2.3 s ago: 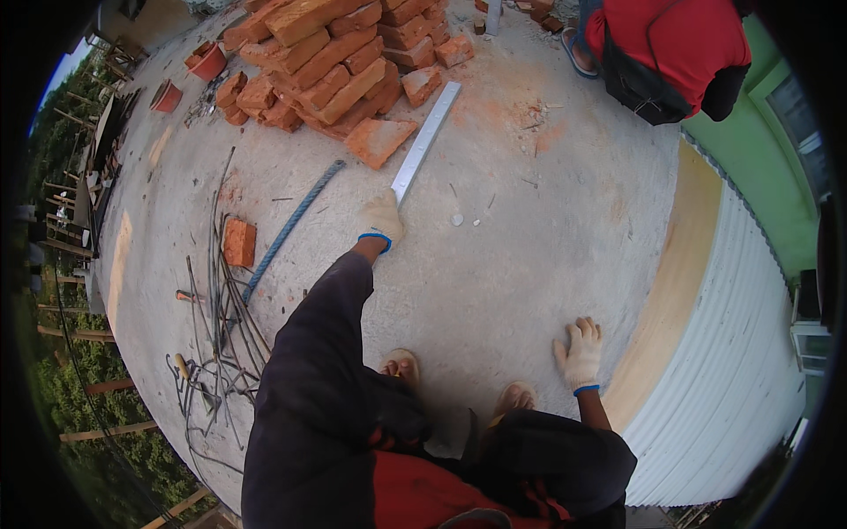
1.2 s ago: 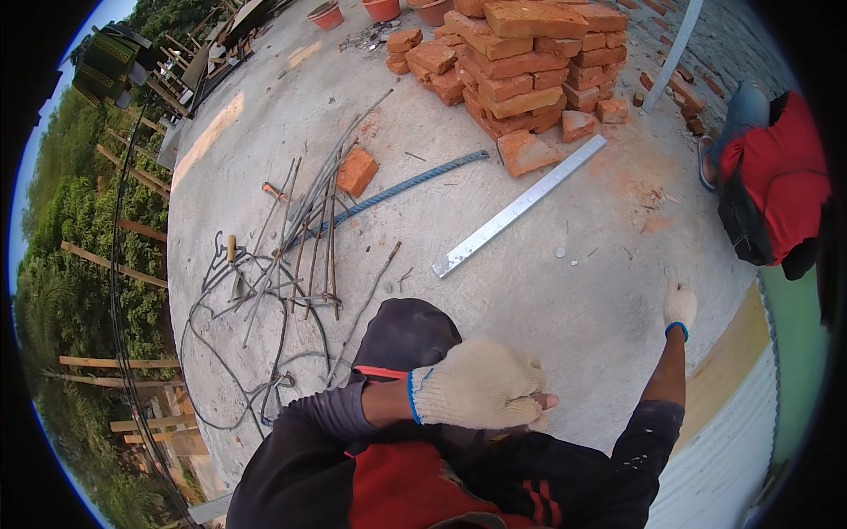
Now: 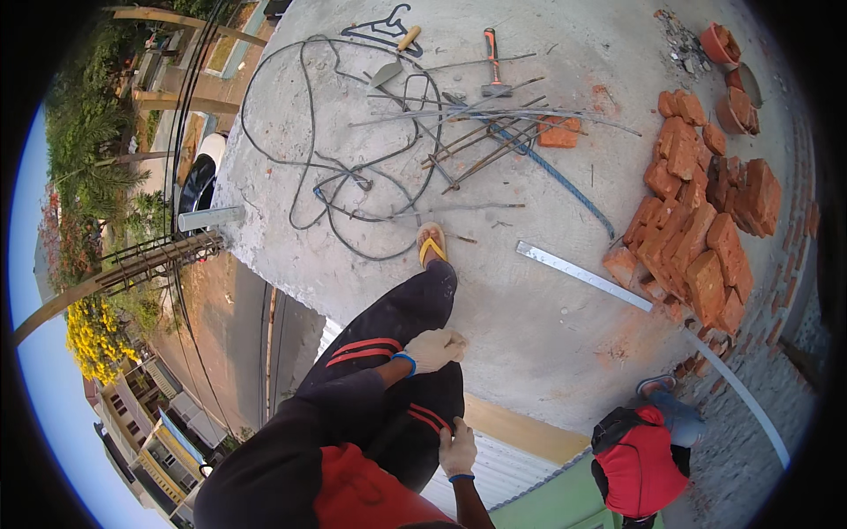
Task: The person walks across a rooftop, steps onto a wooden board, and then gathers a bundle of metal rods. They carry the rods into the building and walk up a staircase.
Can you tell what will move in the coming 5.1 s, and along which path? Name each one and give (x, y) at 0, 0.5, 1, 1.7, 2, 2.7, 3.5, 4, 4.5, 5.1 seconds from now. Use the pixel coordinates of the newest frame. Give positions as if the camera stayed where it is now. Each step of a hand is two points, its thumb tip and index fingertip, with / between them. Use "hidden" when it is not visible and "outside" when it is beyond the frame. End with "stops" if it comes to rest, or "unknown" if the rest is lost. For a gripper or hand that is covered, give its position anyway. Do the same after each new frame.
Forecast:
rusty rebar cage: (484, 143) (484, 143) (487, 156) (424, 196) (428, 213) (431, 201) (426, 204) (427, 207) (424, 222) (411, 216)
bundle of long grey metal rods: (496, 114) (496, 114) (496, 114) (496, 114) (496, 114) (467, 134) (452, 170) (427, 183) (418, 196) (412, 204)
left hand: (459, 350)/(460, 344) (461, 297)/(462, 299) (505, 241)/(506, 242) (440, 208)/(451, 208) (438, 224)/(452, 224) (426, 222)/(447, 216) (422, 216)/(445, 209) (447, 194)/(460, 194) (439, 216)/(460, 211) (454, 210)/(449, 208)
right hand: (442, 429)/(460, 416) (508, 239)/(516, 203) (503, 176)/(508, 169) (458, 222)/(462, 217) (480, 180)/(478, 163) (495, 132)/(493, 120) (491, 164)/(491, 152) (460, 188)/(455, 168) (420, 215)/(429, 183) (406, 221)/(425, 195)

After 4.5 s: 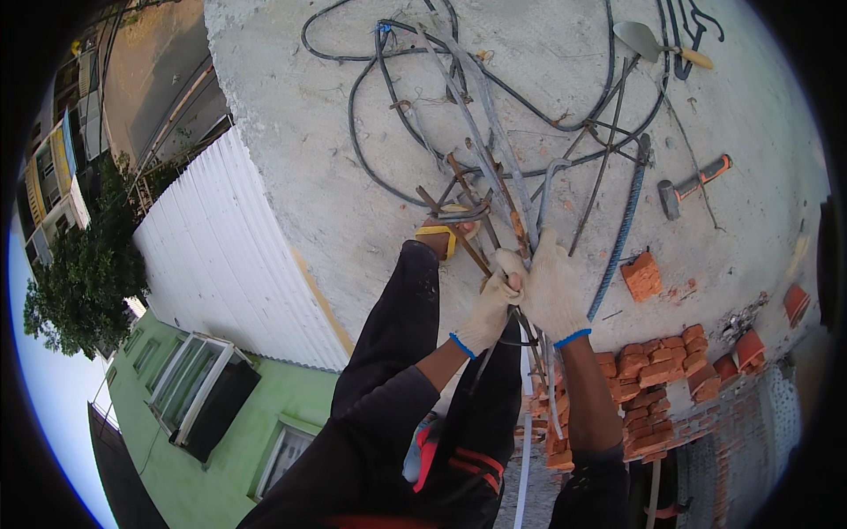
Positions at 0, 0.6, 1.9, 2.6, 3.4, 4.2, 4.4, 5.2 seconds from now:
rusty rebar cage: (487, 258) (493, 261) (445, 359) hidden hidden hidden hidden hidden
bundle of long grey metal rods: (513, 218) (515, 237) (421, 370) hidden hidden hidden hidden hidden
dark rebar pair with stirrup loop: (603, 145) (603, 145) (688, 243) hidden hidden hidden hidden hidden
left hand: (509, 274)/(522, 261) (532, 303)/(527, 280) (404, 310)/(407, 321) unknown
right hand: (499, 265)/(544, 232) (484, 277)/(525, 242) (665, 315)/(661, 322) unknown

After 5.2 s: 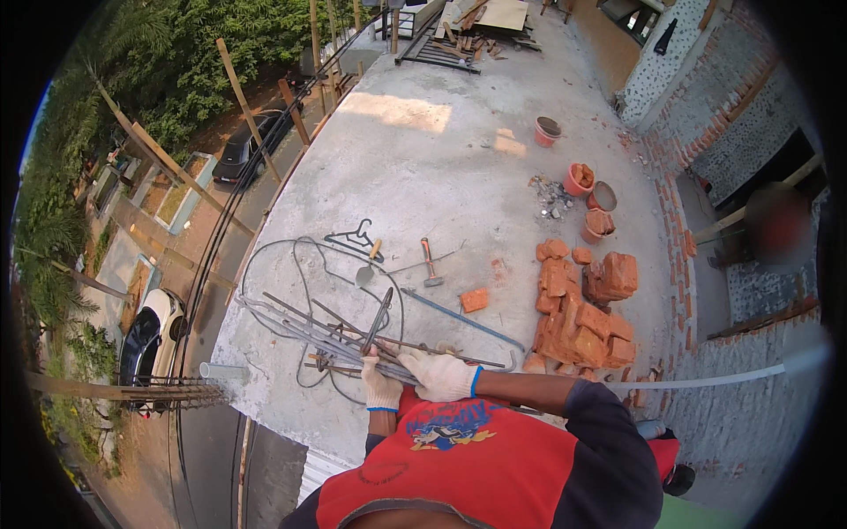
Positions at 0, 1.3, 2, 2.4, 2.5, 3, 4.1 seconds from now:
rusty rebar cage: (364, 364) (346, 307) (385, 316) (368, 308) (367, 297) (351, 193) (426, 129)
bundle of long grey metal rods: (364, 357) (353, 304) (347, 309) (338, 305) (336, 297) (329, 183) (430, 120)
dark rebar pair with stirrup loop: (351, 331) (347, 287) (357, 313) (346, 307) (346, 298) (341, 178) (435, 108)
thin hooked metal rod: (423, 263) (423, 263) (421, 273) (416, 297) (420, 300) (430, 170) (457, 113)
left hand: (373, 351)/(376, 345) (357, 303)/(357, 305) (379, 310)/(375, 318) (363, 306)/(362, 313) (360, 299)/(357, 306) (360, 206)/(355, 199) (444, 136)/(442, 132)
right hand: (420, 389)/(402, 355) (401, 318)/(391, 300) (424, 278)/(419, 271) (420, 303)/(421, 303) (421, 305)/(424, 307) (429, 182)/(431, 191) (443, 122)/(459, 128)

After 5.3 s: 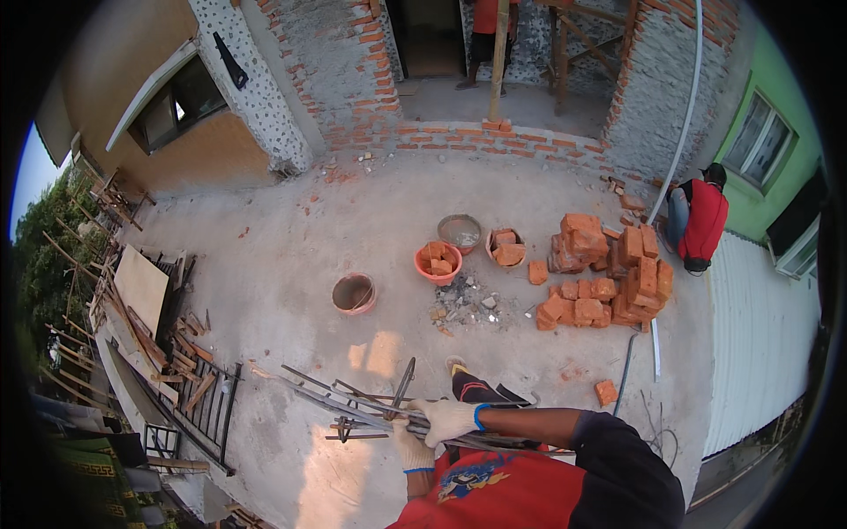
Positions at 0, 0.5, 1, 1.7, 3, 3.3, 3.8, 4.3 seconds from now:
rusty rebar cage: (384, 426) (323, 380) (255, 333) (295, 197) (436, 87) (442, 63) (453, 68) (445, 53)
bundle of long grey metal rods: (384, 418) (322, 365) (254, 320) (305, 184) (447, 80) (454, 59) (462, 65) (452, 49)
dark rebar pair with stirrup loop: (377, 399) (311, 355) (252, 312) (314, 177) (456, 76) (461, 54) (469, 61) (457, 47)
thin hooked metal rod: (410, 403) (351, 344) (280, 310) (316, 187) (454, 83) (465, 58) (471, 64) (460, 47)
left hand: (403, 418)/(403, 414) (325, 366)/(335, 356) (270, 325)/(274, 324) (304, 193)/(312, 189) (444, 88)/(451, 90) (455, 63)/(459, 62) (464, 65)/(467, 67) (455, 48)/(457, 51)
right hand: (434, 443)/(413, 407) (355, 371)/(334, 355) (277, 325)/(274, 314) (298, 205)/(304, 205) (436, 88)/(438, 90) (451, 68)/(452, 69) (460, 71)/(461, 72) (451, 51)/(452, 51)

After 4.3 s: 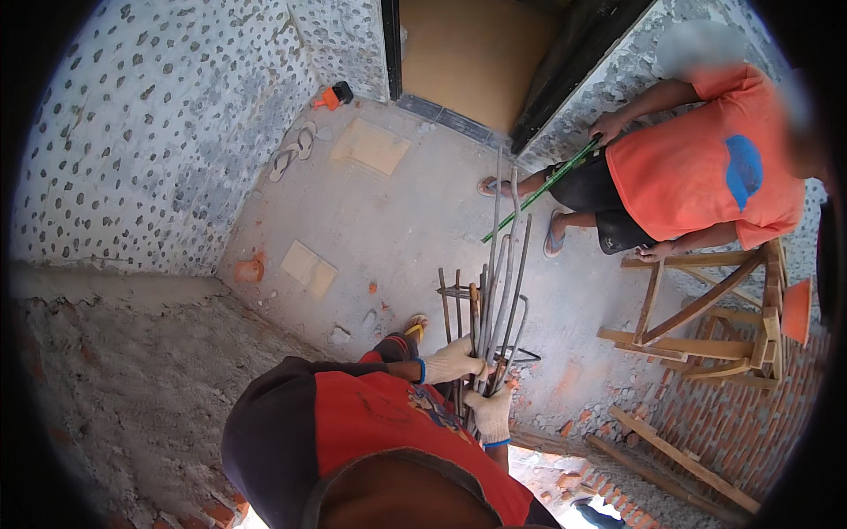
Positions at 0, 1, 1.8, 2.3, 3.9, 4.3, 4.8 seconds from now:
rusty rebar cage: (459, 337) (486, 55) outside outside outside outside outside
bundle of long grey metal rods: (490, 324) (504, 47) outside outside outside outside outside
dark rebar pair with stirrup loop: (511, 317) (515, 47) outside outside outside outside outside
thin hooked metal rod: (512, 350) (522, 58) outside outside hidden outside outside
left hand: (490, 369)/(495, 361) (509, 62)/(512, 67) outside outside outside outside outside
right hand: (468, 392)/(473, 387) (501, 77)/(499, 75) outside outside outside outside outside

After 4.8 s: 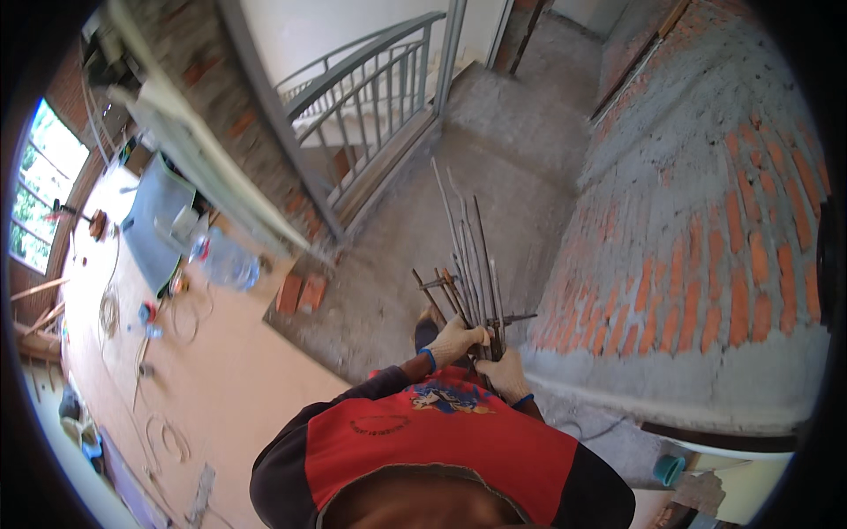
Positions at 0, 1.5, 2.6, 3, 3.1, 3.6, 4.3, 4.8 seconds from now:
rusty rebar cage: (447, 304) (497, 54) (451, 10) (416, 14) (409, 13) (389, 28) (359, 38) (355, 46)
bundle of long grey metal rods: (471, 284) (505, 50) (447, 5) (414, 8) (406, 7) (386, 22) (357, 31) (355, 39)
dark rebar pair with stirrup loop: (490, 288) (514, 49) (453, 1) (419, 4) (412, 3) (391, 18) (362, 27) (358, 35)
thin hooked metal rod: (499, 311) (520, 53) (460, 3) (425, 5) (418, 4) (397, 19) (366, 26) (363, 35)
left hand: (488, 332)/(490, 325) (521, 56)/(520, 59) (465, 6)/(465, 8) (429, 8)/(432, 10) (423, 7)/(426, 9) (401, 21)/(402, 24) (370, 31)/(370, 33) (367, 39)/(368, 40)
right hand: (480, 360)/(483, 357) (525, 65)/(525, 68) (471, 14)/(467, 14) (437, 13)/(434, 14) (431, 11)/(428, 12) (407, 25)/(404, 26) (374, 31)/(372, 32) (371, 41)/(369, 42)

